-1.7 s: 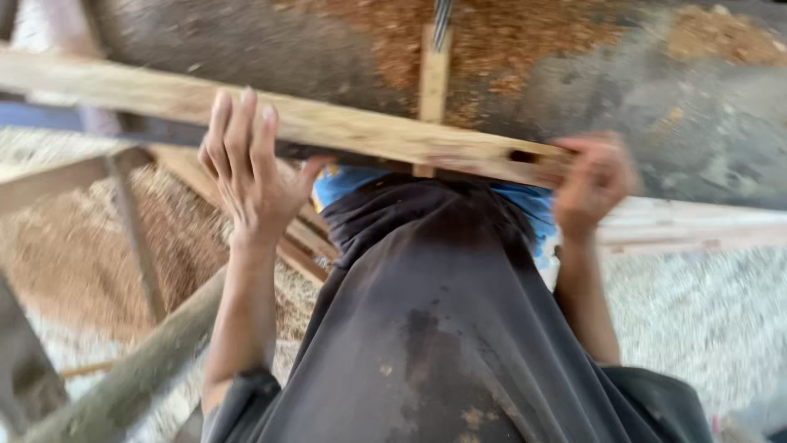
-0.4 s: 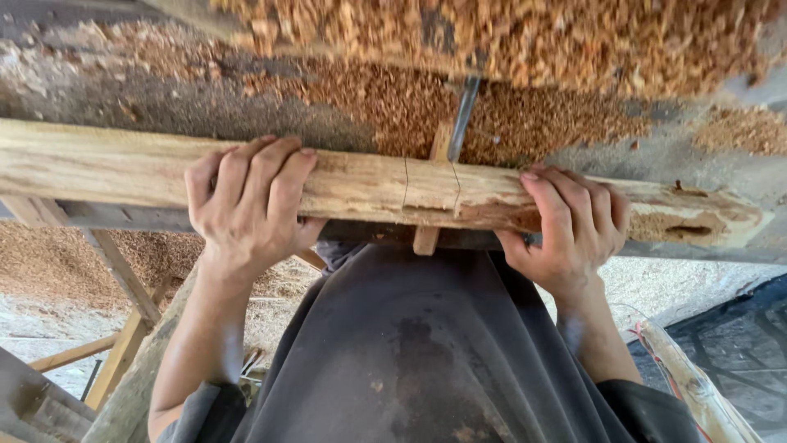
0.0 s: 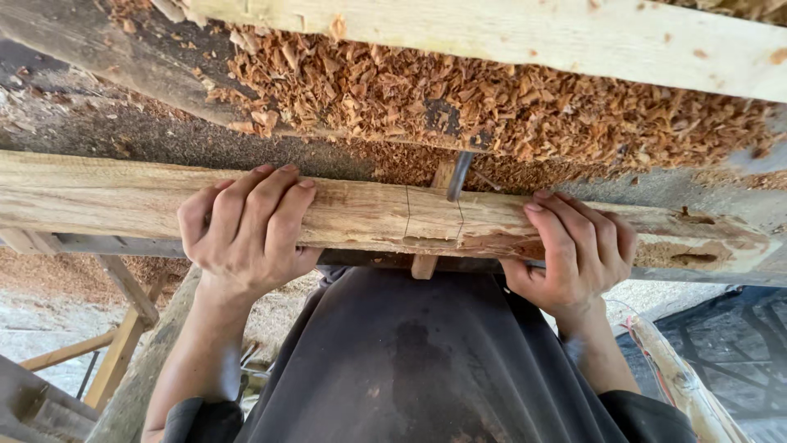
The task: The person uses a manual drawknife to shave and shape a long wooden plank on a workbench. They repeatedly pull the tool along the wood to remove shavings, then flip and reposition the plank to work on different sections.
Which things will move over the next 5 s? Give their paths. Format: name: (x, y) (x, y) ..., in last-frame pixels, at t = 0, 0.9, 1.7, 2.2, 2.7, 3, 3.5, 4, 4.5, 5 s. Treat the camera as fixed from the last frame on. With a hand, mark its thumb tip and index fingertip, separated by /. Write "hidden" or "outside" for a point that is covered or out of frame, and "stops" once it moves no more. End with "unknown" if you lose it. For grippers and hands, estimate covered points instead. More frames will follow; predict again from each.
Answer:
long wooden plank with mortise slots: (357, 214) (357, 199) (359, 215) (369, 210) (368, 201) (367, 200) (373, 217) (373, 206) (375, 195) (381, 219)
left hand: (297, 208)/(300, 180) (295, 188)/(300, 161) (323, 213)/(313, 184) (315, 204)/(315, 179) (306, 196)/(313, 168) (318, 191)/(314, 167) (326, 216)/(324, 183) (315, 200)/(324, 177) (317, 192)/(321, 165) (329, 214)/(333, 189)
right hand: (514, 234)/(532, 210) (511, 220)/(545, 188) (515, 230)/(542, 203) (517, 227)/(544, 200) (518, 218)/(555, 185) (508, 233)/(548, 189) (511, 233)/(550, 205) (522, 221)/(556, 196) (525, 217)/(567, 178) (517, 236)/(557, 204)

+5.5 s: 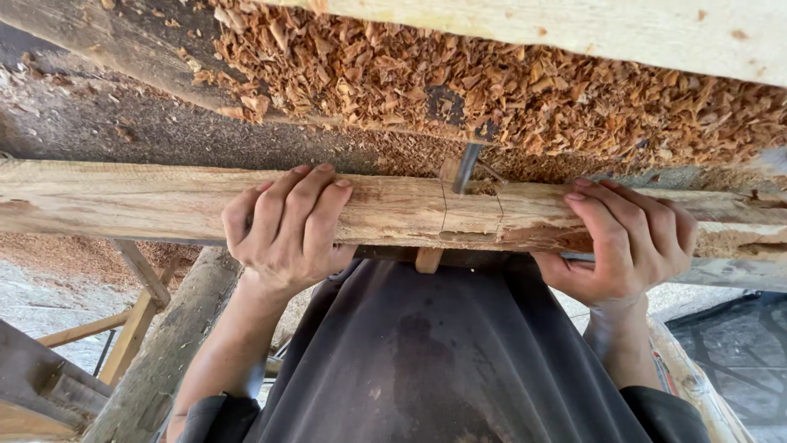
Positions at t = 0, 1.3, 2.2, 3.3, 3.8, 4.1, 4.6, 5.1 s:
long wooden plank with mortise slots: (389, 210) (389, 201) (392, 213) (396, 212) (395, 208) (398, 203) (398, 188) (371, 194)
left hand: (332, 208)/(339, 178) (335, 193)/(337, 168) (338, 212)/(344, 184) (339, 207)/(347, 181) (340, 201)/(347, 177) (340, 193)/(349, 169) (352, 171)/(348, 152) (303, 180)/(309, 165)
right hand: (532, 233)/(573, 200) (541, 222)/(591, 185) (536, 239)/(582, 201) (542, 231)/(590, 198) (545, 227)/(596, 195) (549, 225)/(598, 198) (559, 213)/(611, 182) (513, 215)/(575, 181)

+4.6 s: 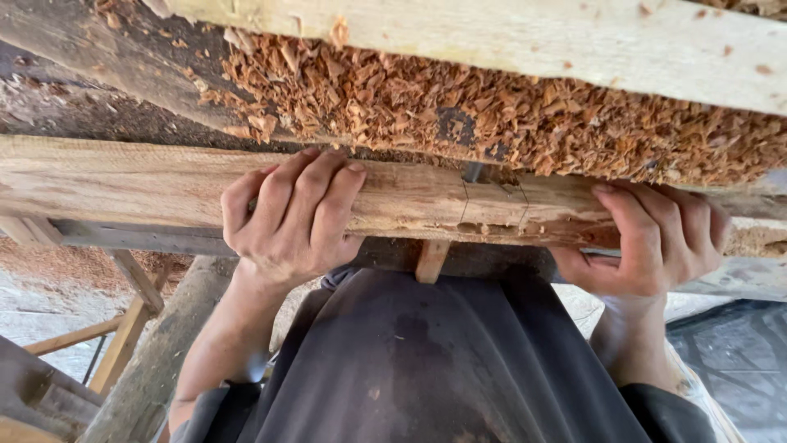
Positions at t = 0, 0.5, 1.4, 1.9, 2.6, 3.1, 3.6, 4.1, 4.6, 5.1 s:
long wooden plank with mortise slots: (401, 199) (374, 206) (357, 183) (328, 230) (558, 292) (577, 292) (588, 245) (590, 235) (609, 235) (584, 225)
left hand: (355, 184)/(351, 165) (307, 193)/(312, 178) (328, 174)/(305, 145) (346, 261)/(289, 223) (337, 260)/(296, 230) (408, 300)/(364, 261) (376, 239)/(384, 213) (370, 223)/(388, 207) (369, 213)/(391, 195) (381, 201)/(397, 178)
right hand: (560, 225)/(611, 194) (515, 227)/(576, 194) (507, 224)/(573, 183) (547, 259)/(599, 232) (506, 288)/(569, 251) (525, 268)/(545, 258) (548, 240)/(564, 216) (559, 234)/(568, 213) (560, 229)/(573, 203) (550, 201)/(588, 173)

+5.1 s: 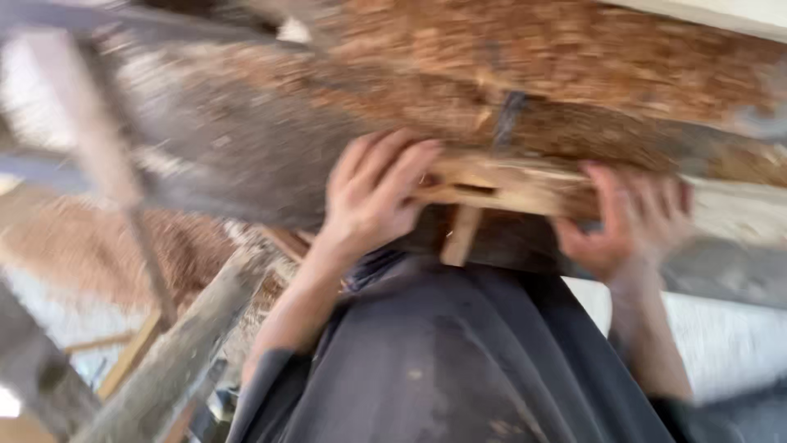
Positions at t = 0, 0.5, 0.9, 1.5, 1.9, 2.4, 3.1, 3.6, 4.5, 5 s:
long wooden plank with mortise slots: (593, 197) (492, 232) (634, 226) (626, 186) (627, 180) (634, 171) (620, 192) (616, 181) (628, 204) (617, 189)
left hand: (416, 174)/(433, 140) (454, 200)/(423, 124) (420, 171)/(442, 162) (430, 168)/(446, 155) (433, 159)/(446, 147) (436, 140)/(445, 130) (437, 166)/(451, 165) (445, 144)/(459, 148) (446, 170)/(460, 169) (454, 157)/(470, 162)

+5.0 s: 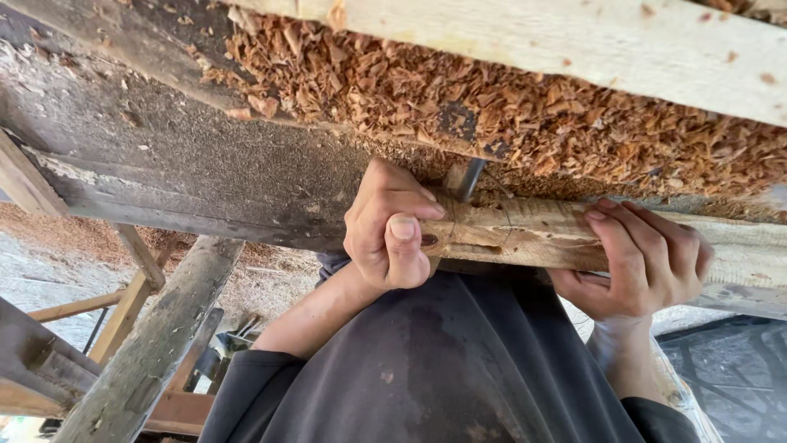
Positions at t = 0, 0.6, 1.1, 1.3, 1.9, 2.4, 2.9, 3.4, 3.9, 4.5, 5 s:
long wooden plank with mortise slots: (596, 239) (597, 234) (604, 230) (602, 236) (594, 243) (593, 234) (589, 224) (598, 230) (594, 227) (600, 231) (591, 252)
left hand: (407, 214)/(431, 205) (408, 205)/(436, 199) (409, 175)/(438, 171) (411, 186)/(433, 183) (400, 218)/(418, 201) (408, 217)/(424, 201) (400, 200)/(419, 183) (397, 202)/(418, 194) (399, 203)/(419, 189) (420, 205)/(429, 196) (396, 199)/(410, 187)
right hand: (558, 237)/(593, 222) (568, 233)/(599, 214) (572, 215)/(624, 188) (563, 229)/(602, 204) (552, 231)/(581, 219) (555, 229)/(586, 215) (559, 225)/(594, 204) (552, 243)/(591, 205) (556, 226)/(595, 201) (546, 249)/(592, 213) (531, 238)/(571, 210)

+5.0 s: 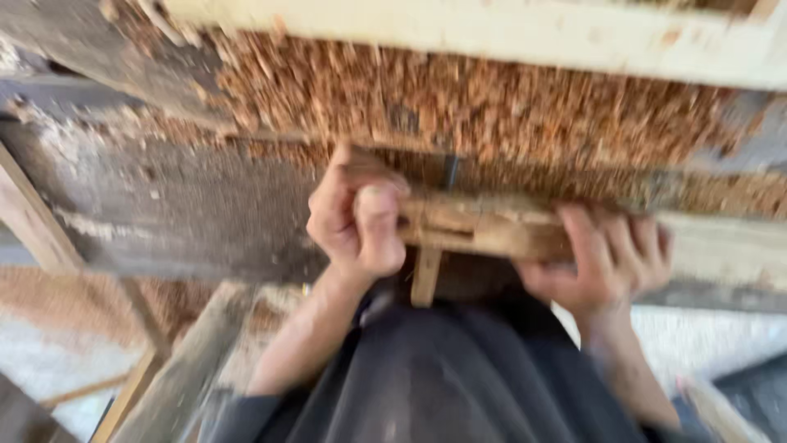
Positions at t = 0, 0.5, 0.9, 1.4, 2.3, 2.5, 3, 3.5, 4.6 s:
long wooden plank with mortise slots: (585, 237) (566, 270) (574, 252) (553, 262) (541, 264) (537, 245) (549, 246) (549, 248) (561, 335)
left hand: (382, 196)/(397, 190) (386, 216)/(398, 213) (388, 211)/(383, 180) (364, 223)/(385, 216) (352, 242)/(375, 231) (345, 227)/(368, 215) (381, 223)/(402, 209) (370, 228)/(390, 200) (398, 319)/(392, 305)
right hand: (529, 244)/(563, 213) (516, 258)/(554, 225) (513, 209)/(562, 166) (499, 239)/(536, 226) (498, 264)/(527, 241) (494, 247)/(526, 227) (532, 252)/(546, 224) (529, 237)/(545, 217) (483, 349)/(516, 336)

